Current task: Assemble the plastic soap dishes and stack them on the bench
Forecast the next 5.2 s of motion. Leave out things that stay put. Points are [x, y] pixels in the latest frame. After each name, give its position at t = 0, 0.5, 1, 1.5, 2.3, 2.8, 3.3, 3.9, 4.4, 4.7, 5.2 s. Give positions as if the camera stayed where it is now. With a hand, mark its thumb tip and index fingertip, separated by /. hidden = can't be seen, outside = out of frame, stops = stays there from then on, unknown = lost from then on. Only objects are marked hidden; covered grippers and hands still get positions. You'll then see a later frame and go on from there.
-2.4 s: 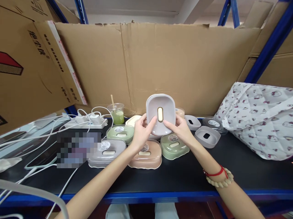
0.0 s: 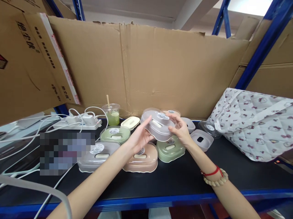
lilac soap dish base: [158, 127] [155, 121] [179, 123] [171, 131] stops
lilac soap dish base: [188, 125] [188, 125] [188, 125] [188, 125] [188, 124] [189, 127] [200, 111] [167, 96] [99, 102] [104, 110] [89, 113]
cream soap dish insert: [157, 125] [154, 118] [178, 123] [170, 131] stops
cream soap dish insert: [130, 123] [130, 123] [130, 123] [130, 123] [132, 122] [132, 122] [131, 114] [128, 98] [114, 108] [116, 113] [105, 109]
clear lid with sticker: [159, 120] [156, 115] [179, 119] [171, 127] stops
left hand: [152, 116]/[157, 117] [152, 117]/[155, 114] [152, 118]/[150, 114] [156, 122]/[156, 117] [140, 115]/[141, 113] [142, 111]/[140, 109] unknown
right hand: [167, 127]/[165, 117] [166, 121]/[161, 114] [187, 112]/[184, 114] [176, 124]/[178, 127] [183, 130]/[184, 126] [181, 130]/[185, 130] [189, 113]/[192, 113] [166, 112]/[173, 105] [131, 122]/[135, 112] [131, 128]/[135, 118] [127, 132]/[130, 121]

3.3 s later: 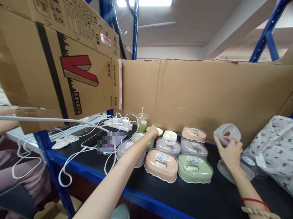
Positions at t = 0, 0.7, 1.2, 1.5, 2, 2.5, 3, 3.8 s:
lilac soap dish base: [228, 134] [186, 114] [139, 110] [140, 115] [134, 115] [138, 116] [140, 117] [137, 124]
cream soap dish insert: [159, 125] [163, 112] [152, 119] [152, 122] [149, 119] [155, 123] [158, 127] [161, 131]
right hand: [215, 135]/[221, 136] [190, 128]/[198, 123] [158, 131]/[163, 123] [158, 135]/[162, 128] [154, 138]/[157, 130] [158, 134]/[164, 121] [160, 129]/[165, 124] [166, 131]/[168, 125]

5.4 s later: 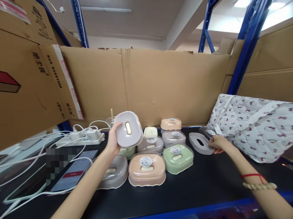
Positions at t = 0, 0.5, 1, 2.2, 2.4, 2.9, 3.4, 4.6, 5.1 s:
lilac soap dish base: hidden [127, 131] [119, 132] [124, 133] [126, 133] [130, 143] [132, 135] [168, 118] [171, 119]
lilac soap dish base: [201, 144] [191, 143] stops
cream soap dish insert: hidden [132, 129] [136, 128] [137, 126] [138, 126] [143, 135] [142, 130] [173, 116] [173, 117]
clear lid with sticker: [210, 132] [206, 131] [200, 121] [130, 126] [131, 127] [136, 135] [135, 129] [169, 114] [171, 115]
right hand: [209, 147]/[208, 147] [199, 132]/[203, 130] [186, 116]/[191, 114] [143, 129]/[145, 117] [142, 129]/[143, 126] [155, 122]/[151, 126] [150, 124]/[149, 123] [178, 111]/[179, 114] [182, 111]/[180, 114]

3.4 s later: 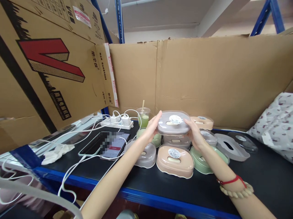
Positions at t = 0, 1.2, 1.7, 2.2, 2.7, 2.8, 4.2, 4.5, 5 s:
lilac soap dish base: [174, 125] [207, 115] [205, 116] stops
lilac soap dish base: [232, 147] [232, 147] [232, 147] [237, 147] [245, 138] [250, 116] [148, 110] [154, 111] [171, 125]
cream soap dish insert: [173, 123] [204, 114] [202, 116] hidden hidden hidden hidden hidden hidden
cream soap dish insert: [177, 127] [177, 127] [177, 127] [177, 127] [177, 127] [177, 127] hidden [176, 114] [170, 124]
clear lid with sticker: [174, 120] [206, 111] [205, 113] stops
left hand: [161, 111]/[166, 116] [157, 116]/[163, 118] [159, 117]/[164, 119] [160, 118]/[164, 120] [162, 117]/[166, 121] [170, 119]/[173, 123] [147, 106]/[155, 110] [149, 108]/[155, 107] [163, 113]/[166, 115]
right hand: [183, 119]/[179, 118] [211, 110]/[213, 113] [216, 110]/[212, 113] [229, 133]/[232, 134] [243, 134]/[246, 137] [240, 109]/[247, 105] unknown

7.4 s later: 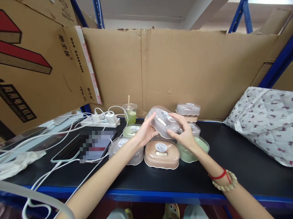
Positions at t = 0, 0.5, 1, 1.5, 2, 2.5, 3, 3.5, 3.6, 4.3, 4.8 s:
clear lid with sticker: [165, 118] [164, 119] [169, 122] [168, 125] [167, 125] [166, 121] [166, 121] [167, 119] [167, 119] [165, 119] [163, 120]
left hand: [158, 112]/[163, 115] [158, 115]/[153, 113] [161, 117]/[158, 111] [164, 119]/[158, 115] [162, 116]/[159, 116] [173, 129]/[172, 122] [160, 113]/[167, 119] [157, 111]/[168, 116] [157, 111]/[168, 116] [160, 113]/[167, 116] [160, 113]/[165, 116]
right hand: [166, 130]/[167, 116] [170, 123]/[167, 114] [177, 120]/[175, 109] [174, 125]/[173, 113] [177, 119]/[173, 114] [175, 118]/[166, 115] [168, 129]/[165, 116] [173, 128]/[170, 114] [172, 129]/[168, 114] [170, 131]/[167, 116] [165, 134]/[166, 117]

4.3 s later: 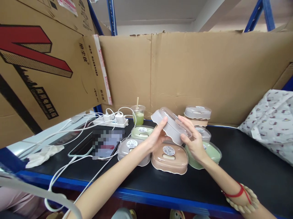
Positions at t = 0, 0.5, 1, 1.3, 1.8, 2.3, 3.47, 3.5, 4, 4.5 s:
lilac soap dish base: [170, 127] [170, 127] [170, 126] [170, 127] [178, 124] [180, 125] [176, 125] [176, 125] [176, 125] [179, 125]
cream soap dish insert: [171, 123] [170, 127] [169, 126] [169, 125] [175, 121] [179, 123] [176, 125] [175, 125] hidden hidden
clear lid with sticker: [174, 122] [172, 122] [172, 122] [172, 122] [178, 123] [180, 125] [176, 121] [176, 122] [177, 122] [181, 123]
left hand: [169, 115]/[176, 119] [169, 116]/[174, 119] [165, 113]/[172, 118] [167, 117]/[171, 119] [170, 118]/[167, 114] [173, 122]/[166, 114] [177, 109]/[175, 107] [177, 110]/[175, 109] [182, 127]/[177, 118] [191, 124]/[186, 117]
right hand: [179, 134]/[176, 119] [173, 138]/[174, 120] [170, 140]/[172, 122] [172, 140]/[175, 119] [183, 128]/[185, 113] [187, 125]/[189, 112] [219, 116]/[214, 116] [219, 116]/[214, 116] [211, 120]/[208, 119] [213, 118]/[209, 117]

